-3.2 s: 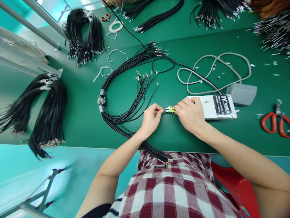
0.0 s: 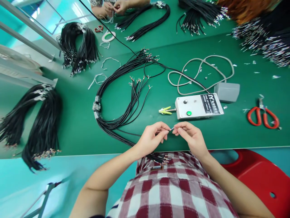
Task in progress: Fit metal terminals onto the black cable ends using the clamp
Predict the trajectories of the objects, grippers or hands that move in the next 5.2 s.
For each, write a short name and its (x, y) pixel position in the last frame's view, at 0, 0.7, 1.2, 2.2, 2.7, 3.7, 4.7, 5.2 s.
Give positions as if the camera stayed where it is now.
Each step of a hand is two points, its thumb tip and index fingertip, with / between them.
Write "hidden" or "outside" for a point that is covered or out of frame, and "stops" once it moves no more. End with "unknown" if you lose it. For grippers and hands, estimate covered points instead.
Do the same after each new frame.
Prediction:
black cable: (130, 133) (132, 133) (131, 133) (131, 134) (132, 133) (128, 139) (129, 136) (126, 138)
left hand: (169, 131)/(170, 131) (169, 132)/(168, 135) (172, 129)/(171, 125) (166, 123)/(167, 124) (169, 127)/(169, 128) (156, 118)/(157, 121) (156, 111)/(158, 114) (153, 112)/(154, 115)
right hand: (178, 128)/(174, 127) (175, 127)/(174, 129) (170, 128)/(169, 130) (167, 126)/(167, 130) (169, 128)/(169, 131) (169, 116)/(168, 112) (185, 114)/(182, 110) (191, 121)/(191, 121)

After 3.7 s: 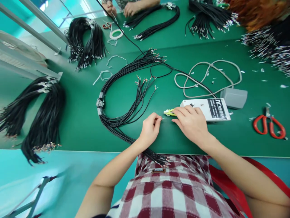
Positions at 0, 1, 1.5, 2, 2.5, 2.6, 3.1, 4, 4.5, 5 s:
black cable: (131, 139) (132, 136) (129, 137) (121, 114) hidden hidden hidden hidden hidden hidden
black cable: hidden hidden hidden hidden hidden hidden (128, 138) (154, 140) (137, 132) (136, 137)
black cable: hidden hidden hidden hidden hidden hidden hidden (154, 146) (163, 148) (163, 148)
left hand: (161, 119)/(162, 123) (161, 113)/(162, 116) (157, 113)/(158, 116) (119, 79)/(117, 81) (147, 154)/(148, 152) (147, 154)/(147, 154) (160, 136)/(161, 139) (149, 139)/(149, 141) (176, 134)/(177, 137) (175, 132)/(170, 133)
right hand: (174, 118)/(172, 115) (191, 118)/(188, 113) (196, 125)/(196, 125) (188, 139)/(185, 138) (186, 139)/(183, 137) (186, 139)/(183, 137) (181, 139)/(178, 137) (179, 136)/(176, 134) (183, 131)/(180, 130) (178, 128)/(176, 128)

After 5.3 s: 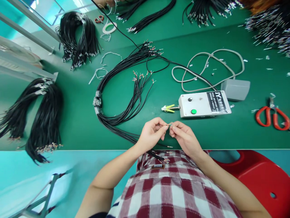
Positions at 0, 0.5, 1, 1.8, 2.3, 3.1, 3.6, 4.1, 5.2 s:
left hand: (173, 126)/(166, 129) (172, 126)/(165, 129) (170, 126)/(171, 122) (167, 126)/(166, 126) (166, 125)/(164, 126) (167, 128)/(166, 129) (165, 126)/(163, 127) (162, 125)/(160, 126) (165, 126)/(163, 129)
right hand: (172, 126)/(172, 130) (171, 124)/(170, 123) (168, 125)/(169, 127) (168, 133)/(168, 132) (167, 129)/(167, 129) (170, 128)/(169, 131) (165, 130)/(166, 128) (163, 130)/(164, 127) (165, 130)/(167, 126)

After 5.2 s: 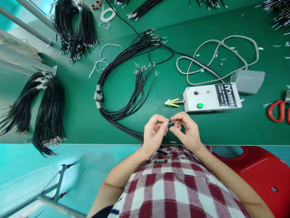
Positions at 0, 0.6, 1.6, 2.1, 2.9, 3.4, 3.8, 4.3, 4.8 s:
black cable: (134, 131) (134, 131) (136, 132) (134, 132) (131, 129) (132, 128) (133, 129) (133, 128) (120, 107)
left hand: (170, 121)/(167, 124) (166, 118)/(162, 119) (171, 120)/(166, 122) (170, 118)/(166, 121) (164, 101)/(159, 104) (164, 101)/(161, 103) (164, 101)/(161, 103) (162, 102)/(159, 104) (118, 69)/(119, 74)
right hand: (170, 125)/(171, 121) (167, 123)/(168, 121) (176, 123)/(174, 123) (173, 120)/(172, 122) (177, 99)/(177, 105) (177, 99)/(176, 104) (182, 104)/(181, 99) (203, 116)/(200, 115) (192, 129)/(190, 128)

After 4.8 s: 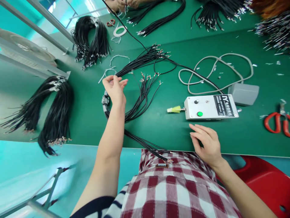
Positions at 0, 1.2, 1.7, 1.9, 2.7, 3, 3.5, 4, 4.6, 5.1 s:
black cable: (150, 143) (137, 133) (137, 133) (138, 133) (138, 135) (136, 133) (137, 130) (137, 130) (127, 124) (144, 121)
left hand: (127, 79)/(128, 83) (169, 129)/(170, 131) (171, 128)/(169, 129) (174, 127)/(173, 126) (167, 123)/(166, 125) (165, 113)/(163, 115) (167, 109)/(165, 112) (166, 110)/(165, 112) (125, 83)/(126, 86) (147, 144)/(149, 148)
right hand: (192, 136)/(190, 135) (176, 123)/(174, 125) (171, 127)/(171, 127) (170, 127)/(170, 128) (171, 123)/(171, 124) (178, 111)/(176, 109) (178, 109)/(176, 111) (202, 127)/(200, 126) (192, 132)/(192, 131) (190, 133)/(188, 131)

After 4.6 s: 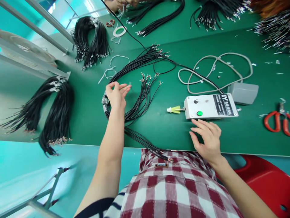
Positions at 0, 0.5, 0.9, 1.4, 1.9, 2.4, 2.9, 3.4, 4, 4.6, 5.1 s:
black cable: (127, 123) (143, 121) stops
black cable: hidden hidden (156, 129) (133, 127) (138, 131) (138, 132) (139, 132) (141, 131) (140, 133) (136, 131) (137, 129)
left hand: (125, 83)/(126, 85) (147, 143)/(150, 147) (151, 128)/(152, 129) (157, 123)/(157, 124) (169, 131)/(170, 133) (168, 129)/(169, 131) (169, 130)/(170, 129) (170, 127)/(171, 129) (168, 124)/(166, 127) (165, 112)/(163, 114) (166, 110)/(165, 112)
right hand: (192, 131)/(192, 130) (190, 132)/(188, 130) (189, 132)/(187, 130) (188, 132)/(187, 131) (181, 131)/(179, 125) (176, 134)/(171, 128) (171, 127)/(171, 128) (172, 128)/(172, 132) (173, 126)/(172, 123) (177, 109)/(174, 112) (175, 109)/(173, 111)

